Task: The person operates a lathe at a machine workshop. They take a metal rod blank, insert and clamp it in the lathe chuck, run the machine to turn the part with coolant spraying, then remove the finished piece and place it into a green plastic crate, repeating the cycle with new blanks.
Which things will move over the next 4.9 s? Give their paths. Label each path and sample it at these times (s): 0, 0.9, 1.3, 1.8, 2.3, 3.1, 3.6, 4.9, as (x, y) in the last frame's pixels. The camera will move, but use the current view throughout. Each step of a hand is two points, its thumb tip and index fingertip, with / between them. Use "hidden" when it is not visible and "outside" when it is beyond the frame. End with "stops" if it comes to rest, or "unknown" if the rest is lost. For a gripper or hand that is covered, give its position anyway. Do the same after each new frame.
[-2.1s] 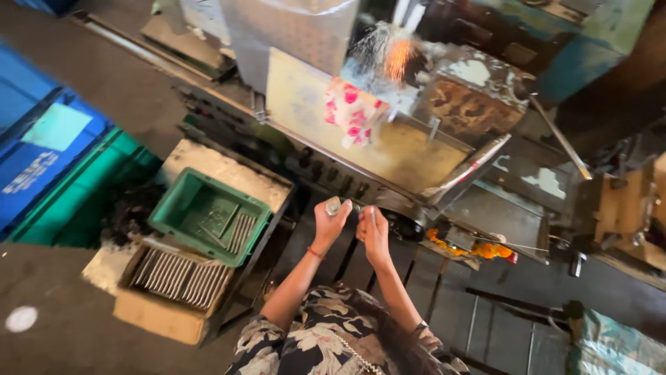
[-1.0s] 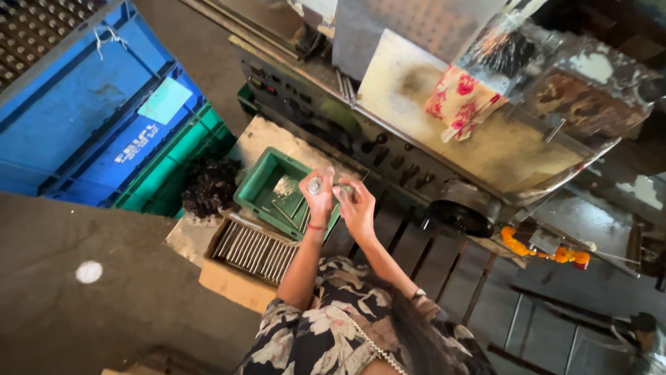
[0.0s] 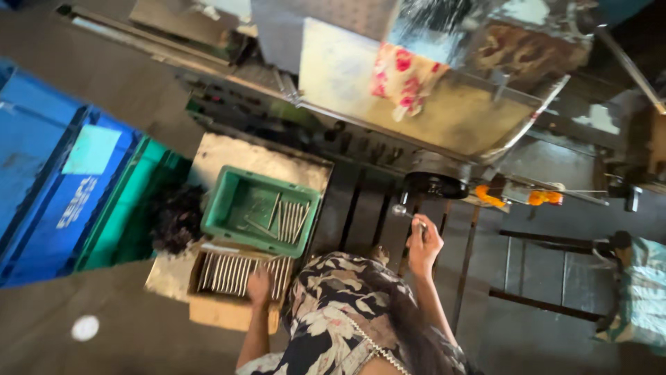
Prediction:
steel rod: hidden hidden (286, 251) (442, 178) (445, 188) (411, 186) (404, 192) (378, 196)
ring-shaped lathe dog clamp: (402, 211) (422, 209) (429, 198) (454, 168) (448, 186) (422, 157) (425, 162) (400, 165)
left hand: (273, 255)/(273, 267) (277, 266)/(273, 278) (300, 238)/(286, 243) (446, 180)/(446, 163) (458, 192)/(453, 178) (435, 157)/(429, 158) (435, 166)/(430, 165) (413, 168)/(407, 168)
right hand: (415, 219)/(415, 215) (433, 218)/(433, 213) (442, 206)/(442, 201) (476, 179)/(472, 172) (463, 177)/(456, 192) (448, 172)/(450, 169) (443, 177)/(455, 169) (414, 195)/(411, 206)

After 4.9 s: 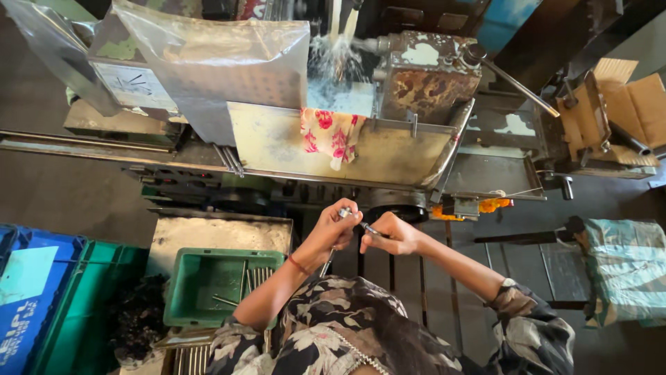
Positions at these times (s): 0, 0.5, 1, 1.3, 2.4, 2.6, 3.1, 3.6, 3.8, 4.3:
steel rod: (333, 250) (332, 221) (353, 85) (346, 80) (347, 57) (338, 59) (330, 73) (335, 57) (337, 52) (338, 49)
steel rod: hidden hidden hidden (340, 47) (351, 49) (338, 59) (332, 74) (333, 57) (332, 53) (333, 50)
ring-shaped lathe dog clamp: (348, 215) (343, 190) (339, 64) (329, 64) (328, 45) (319, 53) (315, 63) (318, 50) stops
ring-shaped lathe dog clamp: hidden hidden hidden (316, 45) (335, 38) (316, 53) (308, 63) (307, 53) stops
left hand: (359, 216)/(354, 216) (356, 184)/(352, 188) (351, 45)/(347, 52) (338, 41)/(331, 43) (350, 36)/(335, 33) (340, 42)/(323, 42) (332, 43)/(317, 46) (334, 38)/(317, 39) (334, 33)/(315, 35) (334, 31)/(316, 32)
right hand: (367, 240)/(369, 250) (358, 211)/(366, 223) (525, 83)/(531, 88) (541, 96)/(541, 115) (557, 92)/(553, 108) (557, 92)/(554, 107) (552, 96)/(550, 111) (555, 92)/(552, 109) (551, 94)/(548, 111) (543, 103)/(542, 117)

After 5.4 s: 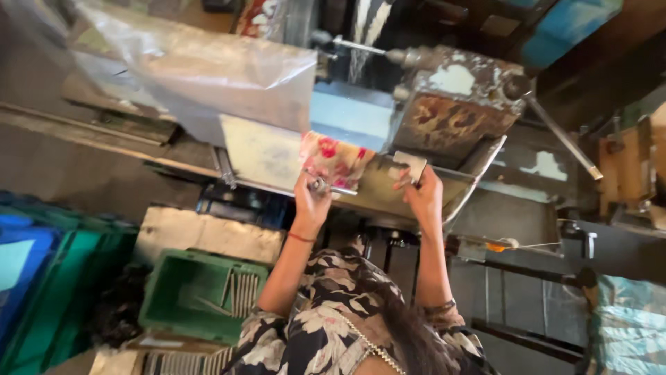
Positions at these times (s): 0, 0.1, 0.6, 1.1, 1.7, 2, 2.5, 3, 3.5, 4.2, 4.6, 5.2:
steel rod: (338, 190) (331, 198) (318, 243) (334, 226) (344, 219) (356, 241) (359, 224) (364, 240) (350, 242) (333, 248) (341, 264) (282, 272)
ring-shaped lathe dog clamp: (316, 185) (309, 194) (291, 241) (302, 229) (312, 222) (326, 241) (326, 225) (337, 238) (324, 244) (311, 224) (331, 238) (268, 255)
flat metal snap gauge: (409, 168) (381, 199) (322, 244) (353, 247) (375, 257) (380, 243) (380, 268) (364, 254) (372, 249) (459, 171) (452, 180) (452, 180)
left hand: (310, 169)/(313, 172) (300, 179)/(301, 176) (293, 225)/(289, 221) (295, 206)/(292, 221) (308, 200)/(303, 216) (328, 216)/(323, 220) (321, 200)/(318, 213) (335, 212)/(330, 222) (316, 215)/(315, 228) (327, 217)/(324, 232) (344, 235)/(349, 239) (277, 247)/(280, 258)
right hand: (402, 176)/(402, 173) (373, 195)/(370, 193) (319, 239)/(324, 248) (352, 246)/(356, 248) (378, 250)/(380, 251) (380, 236)/(385, 242) (382, 260)/(384, 261) (366, 243)/(370, 249) (370, 236)/(375, 243) (452, 160)/(460, 164) (360, 256)/(356, 249) (411, 238)/(402, 233)

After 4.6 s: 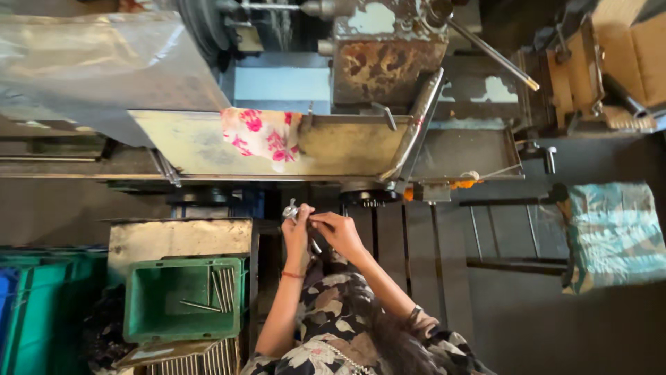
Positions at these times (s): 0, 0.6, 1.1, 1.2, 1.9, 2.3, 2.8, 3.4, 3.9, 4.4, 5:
steel rod: (307, 234) (258, 258) (262, 254) (259, 254) (263, 248) (267, 227) (261, 231) (258, 234) (282, 220) (312, 203) (256, 254)
ring-shaped lathe dog clamp: (291, 211) (241, 244) (244, 242) (241, 242) (245, 235) (249, 215) (241, 214) (241, 218) (245, 216) (312, 198) (244, 240)
left hand: (303, 205)/(310, 209) (248, 234)/(254, 244) (252, 234)/(255, 242) (250, 233)/(254, 242) (254, 227)/(259, 236) (257, 203)/(262, 212) (249, 206)/(255, 217) (247, 206)/(253, 217) (256, 203)/(259, 213) (323, 203)/(311, 204) (250, 232)/(255, 240)
right hand: (323, 221)/(318, 216) (382, 195)/(373, 192) (374, 217)/(364, 214) (368, 222)/(358, 220) (387, 198)/(375, 195) (386, 196)/(372, 191) (443, 201)/(431, 197) (379, 191)/(367, 193) (363, 187)/(356, 190) (329, 215)/(319, 200) (331, 282)/(333, 296)

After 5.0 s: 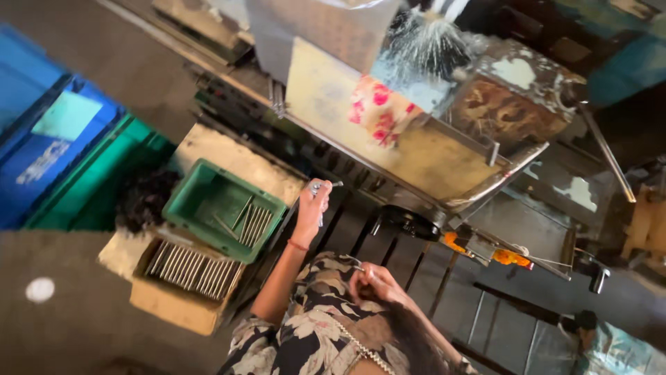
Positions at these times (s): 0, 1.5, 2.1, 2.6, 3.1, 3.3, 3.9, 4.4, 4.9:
steel rod: (318, 206) (237, 215) (234, 210) (268, 211) (269, 227) stops
steel rod: hidden hidden hidden hidden hidden hidden hidden (253, 257) (353, 194)
ring-shaped lathe dog clamp: (318, 189) (235, 212) (231, 208) (267, 170) (320, 214) (328, 217) (337, 222) (335, 219) (378, 189)
left hand: (327, 185)/(326, 194) (242, 201)/(237, 215) (240, 192)/(237, 211) (275, 206)/(272, 209) (258, 234)/(261, 242) (254, 266)/(248, 275) (259, 270)/(254, 278) (250, 263)/(244, 267) (356, 195)/(360, 189)
right hand: (371, 264)/(364, 276) (259, 195)/(251, 202) (251, 196)/(249, 197) (287, 178)/(286, 173) (336, 223)/(337, 218) (344, 227)/(343, 222) (351, 233)/(351, 227) (349, 230)/(349, 224) (398, 206)/(394, 199)

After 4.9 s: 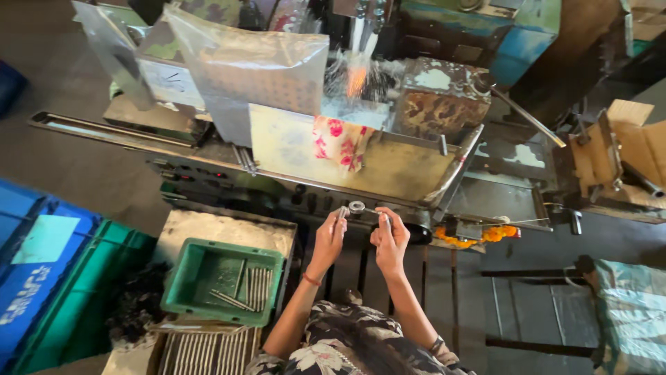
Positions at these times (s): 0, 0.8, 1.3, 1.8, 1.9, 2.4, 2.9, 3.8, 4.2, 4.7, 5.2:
steel rod: hidden hidden hidden hidden hidden hidden hidden (355, 69) (354, 73) (351, 83) (348, 78)
steel rod: (339, 221) (380, 224) (345, 230) (337, 237) (336, 238) (328, 239) (341, 215) (365, 97) (360, 94) (354, 81) (356, 74)
ring-shaped lathe dog clamp: (359, 208) (385, 224) (358, 201) (347, 211) (344, 217) (336, 221) (349, 189) (352, 81) (347, 80) (336, 72) (335, 67)
long steel tailstock lever: (528, 117) (528, 117) (528, 117) (528, 117) (528, 117) (528, 117) (528, 117) (517, 119) (517, 129) (520, 124) (517, 131)
left hand: (342, 221)/(343, 214) (392, 231)/(388, 214) (366, 202)/(362, 203) (359, 214)/(355, 213) (359, 218)/(353, 216) (349, 221)/(344, 221) (361, 188)/(356, 187) (364, 64)/(358, 67) (355, 65)/(348, 64) (351, 68)/(338, 67) (350, 62)/(336, 64)
right hand: (382, 217)/(376, 212) (401, 216)/(394, 226) (377, 214)/(380, 212) (366, 222)/(369, 215) (365, 228)/(368, 220) (356, 241)/(354, 243) (370, 209)/(394, 214) (542, 125)/(550, 140) (547, 141)/(548, 155) (558, 134)/(556, 150) (549, 145)/(548, 160)

